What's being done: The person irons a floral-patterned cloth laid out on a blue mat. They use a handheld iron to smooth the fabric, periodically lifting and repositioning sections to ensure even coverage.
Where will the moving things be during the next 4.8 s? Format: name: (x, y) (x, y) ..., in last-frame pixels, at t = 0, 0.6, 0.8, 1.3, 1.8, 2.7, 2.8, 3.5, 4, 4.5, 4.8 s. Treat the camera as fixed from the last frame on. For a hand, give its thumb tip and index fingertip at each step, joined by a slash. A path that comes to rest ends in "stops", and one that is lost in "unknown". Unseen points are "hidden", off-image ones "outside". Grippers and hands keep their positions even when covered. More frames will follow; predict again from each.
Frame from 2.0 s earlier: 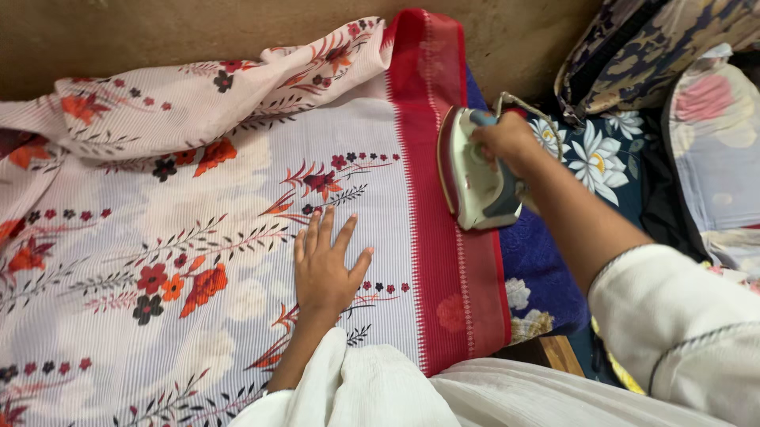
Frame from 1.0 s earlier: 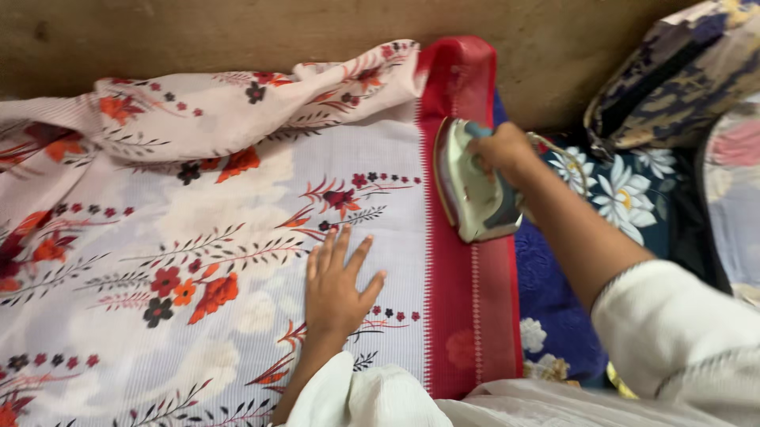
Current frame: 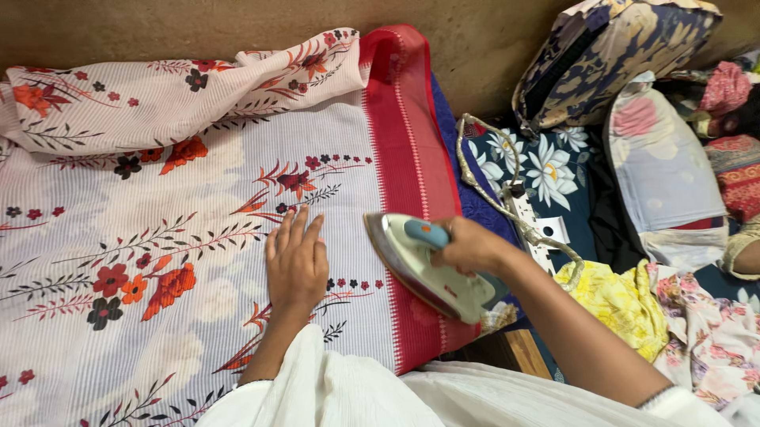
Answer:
pale green iron with blue handle: (427, 263) (455, 263) (457, 227) (452, 151) (445, 224) (448, 291) (449, 288) (400, 188) (390, 167) stops
left hand: (317, 239)/(318, 216) (319, 239)/(319, 216) (326, 238)/(319, 216) (341, 240)/(322, 214) (329, 225)/(320, 210) (397, 201)/(402, 177) (366, 203)/(370, 180) (318, 217)/(308, 191) (317, 221)/(308, 195) stops
right hand: (435, 263)/(425, 241) (461, 253)/(463, 238) (463, 211)/(463, 206) (452, 132)/(457, 132) (456, 216)/(450, 212) (468, 299)/(449, 284) (464, 291)/(448, 277) (387, 173)/(401, 175) (395, 159)/(405, 150) stops

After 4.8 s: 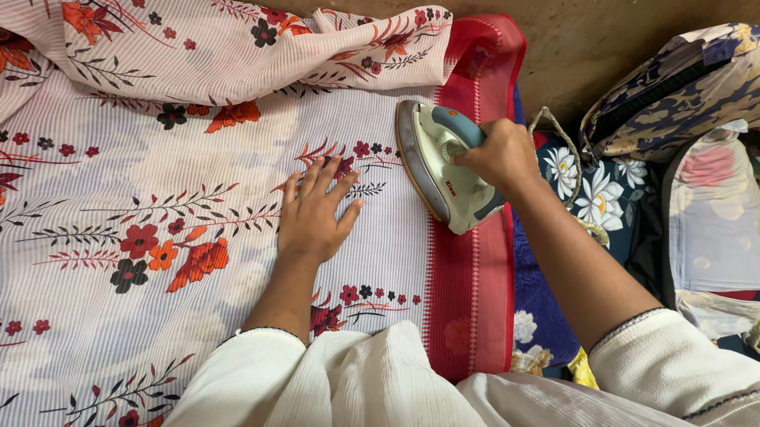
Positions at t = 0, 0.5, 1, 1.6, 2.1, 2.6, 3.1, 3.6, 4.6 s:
pale green iron with blue handle: (449, 166) (449, 165) (451, 164) (457, 256) (457, 237) (506, 173) (513, 300) (468, 315) (372, 132)
left hand: (358, 203)/(356, 173) (359, 201)/(356, 173) (360, 203)/(356, 173) (347, 194)/(358, 169) (350, 193)/(353, 165) (361, 193)/(360, 159) (434, 221)/(438, 192) (332, 253)/(323, 217) (268, 261)/(243, 227)
right hand: (457, 160)/(477, 145) (456, 161)/(479, 148) (455, 157)/(479, 144) (461, 246)/(467, 250) (459, 223)/(474, 221) (515, 141)/(526, 163) (522, 286)/(531, 292) (474, 314)/(483, 298) (356, 105)/(376, 117)

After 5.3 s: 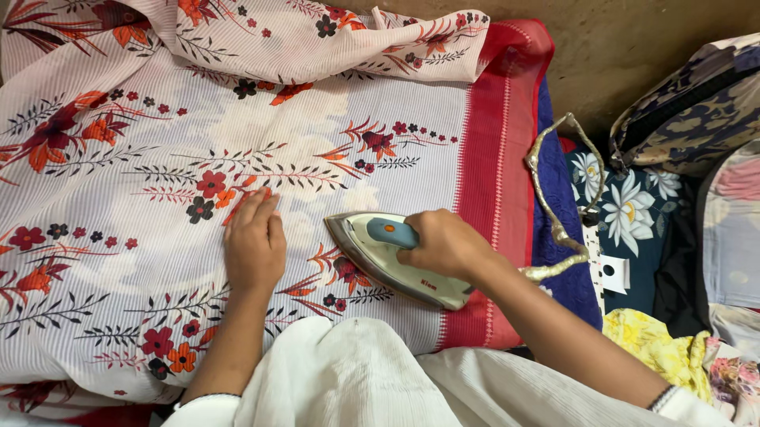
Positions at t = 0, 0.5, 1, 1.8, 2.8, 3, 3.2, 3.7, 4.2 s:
pale green iron with blue handle: (399, 255) (395, 205) (352, 168) (286, 135) (405, 163) (384, 199) (355, 250) (340, 299) (418, 291)
left hand: (277, 214)/(276, 196) (276, 180)/(275, 157) (242, 148)/(242, 124) (218, 142)/(206, 110) (240, 146)/(216, 115) (248, 148)/(223, 116) (281, 146)/(268, 113) (357, 201)/(368, 171) (327, 198)/(335, 169)
right hand: (402, 256)/(415, 245) (387, 187)/(410, 194) (345, 154)/(358, 153) (276, 121)/(300, 117) (395, 144)/(419, 157) (376, 187)/(402, 193) (343, 256)/(367, 243) (339, 325)/(351, 308) (425, 291)/(438, 282)

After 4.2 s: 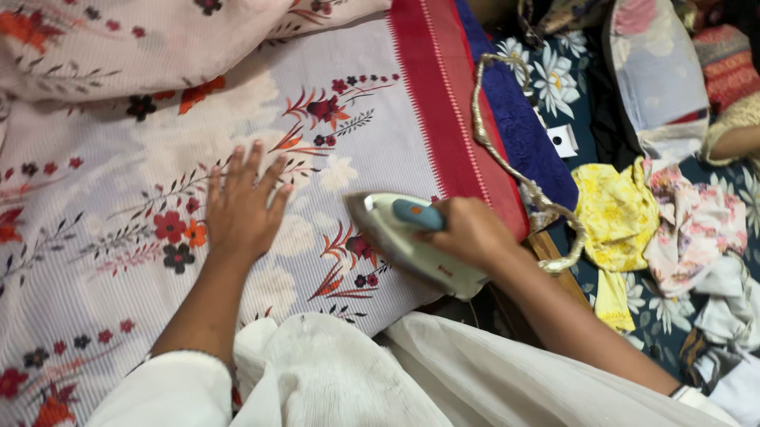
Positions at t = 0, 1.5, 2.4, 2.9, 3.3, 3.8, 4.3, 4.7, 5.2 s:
pale green iron with blue handle: (417, 242) (236, 307) (233, 305) (233, 305) (232, 307) (261, 308) (370, 260) (338, 240) (241, 134)
left hand: (288, 188)/(283, 153) (110, 335)/(80, 306) unknown
right hand: (424, 239)/(431, 225) (262, 308)/(238, 263) (253, 310)/(243, 264) (255, 310)/(240, 267) (255, 310)/(238, 269) (254, 314)/(280, 269) (360, 247)/(389, 242) (322, 232)/(337, 223) (212, 117)/(239, 118)

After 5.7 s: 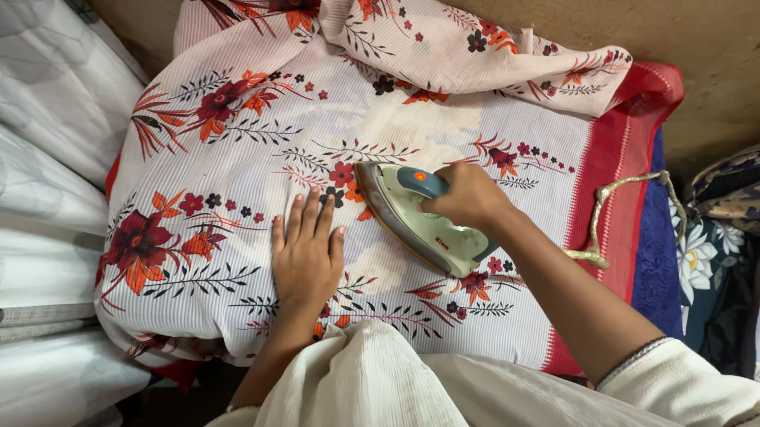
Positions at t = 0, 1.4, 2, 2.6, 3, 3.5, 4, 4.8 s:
pale green iron with blue handle: (423, 216) (509, 214) (532, 289) (589, 206) (640, 247) (633, 348) (649, 326) (569, 219)
left hand: (340, 229)/(328, 196) (439, 226)/(438, 189) (448, 229)/(440, 190) (449, 232)/(444, 195) (449, 231)/(445, 194) (449, 230)/(439, 194) (500, 263)/(486, 226) (459, 250)/(445, 220)
right hand: (423, 209)/(435, 198) (507, 191)/(530, 211) (532, 279)/(551, 284) (590, 183)/(607, 200) (646, 220)/(659, 246) (637, 332)/(643, 349) (650, 297)/(664, 329) (558, 190)/(575, 205)

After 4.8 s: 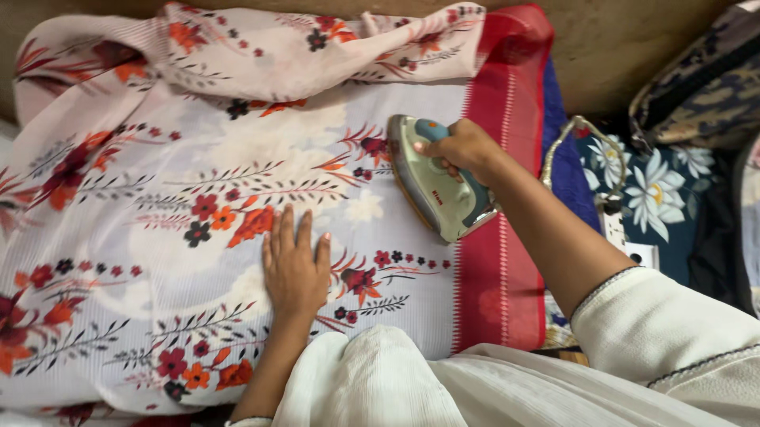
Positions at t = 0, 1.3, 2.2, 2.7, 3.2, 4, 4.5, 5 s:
pale green iron with blue handle: (438, 177) (226, 246) (299, 192) (235, 147) (188, 250) (113, 309) (184, 300) (240, 242)
left hand: (327, 238)/(308, 212) (115, 206)/(117, 175) (218, 146)/(223, 124) (116, 148)/(131, 132) (88, 228)/(94, 205) outside (45, 289)/(18, 264) (155, 265)/(140, 234)
right hand: (417, 150)/(441, 161) (214, 260)/(245, 237) (287, 182)/(318, 177) (214, 134)/(241, 134) (185, 263)/(212, 235) (97, 329)/(131, 298) (172, 302)/(209, 284) (219, 232)/(254, 202)

